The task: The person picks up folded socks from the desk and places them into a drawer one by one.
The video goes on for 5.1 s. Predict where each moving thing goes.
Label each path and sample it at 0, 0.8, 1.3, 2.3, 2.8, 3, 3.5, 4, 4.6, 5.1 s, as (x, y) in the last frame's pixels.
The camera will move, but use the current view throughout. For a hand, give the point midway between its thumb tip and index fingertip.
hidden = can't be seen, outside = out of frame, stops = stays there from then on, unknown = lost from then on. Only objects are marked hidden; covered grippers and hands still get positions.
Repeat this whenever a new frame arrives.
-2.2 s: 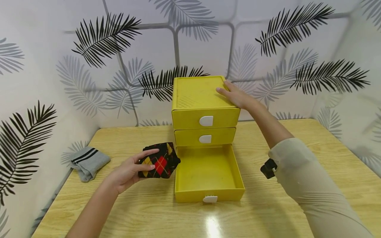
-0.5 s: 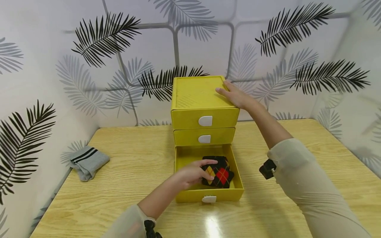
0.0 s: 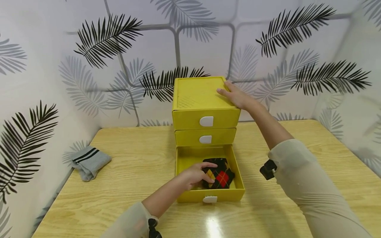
folded gray socks with black stripes: (90, 162) (90, 162) (90, 162) (102, 155) (139, 152) (140, 152) (141, 152) (140, 153) (140, 152) (146, 150)
left hand: (215, 169) (210, 170) (185, 153) (122, 154) (152, 152) (151, 146) (147, 147) (144, 147) (143, 147) (149, 145)

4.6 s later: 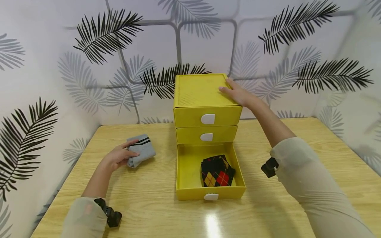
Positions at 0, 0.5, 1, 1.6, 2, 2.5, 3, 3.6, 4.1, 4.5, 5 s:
folded gray socks with black stripes: (141, 150) (147, 148) (154, 154) (178, 164) (193, 166) (203, 169) (198, 169) stops
yellow drawer with white handle: (210, 174) (210, 174) (210, 174) (210, 174) (210, 174) (210, 174) (210, 174) (210, 174) (210, 173) (208, 165) (208, 160)
left hand: (144, 145) (150, 143) (156, 147) (177, 155) (191, 158) (200, 162) (189, 158) (222, 197) (215, 188) (213, 178) (214, 170)

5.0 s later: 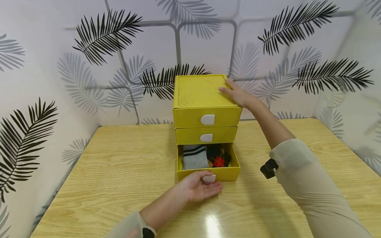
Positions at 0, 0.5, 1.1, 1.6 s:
yellow drawer with white handle: (208, 161) (207, 156) (205, 152) hidden
left hand: (213, 171) (212, 161) (210, 153) unknown

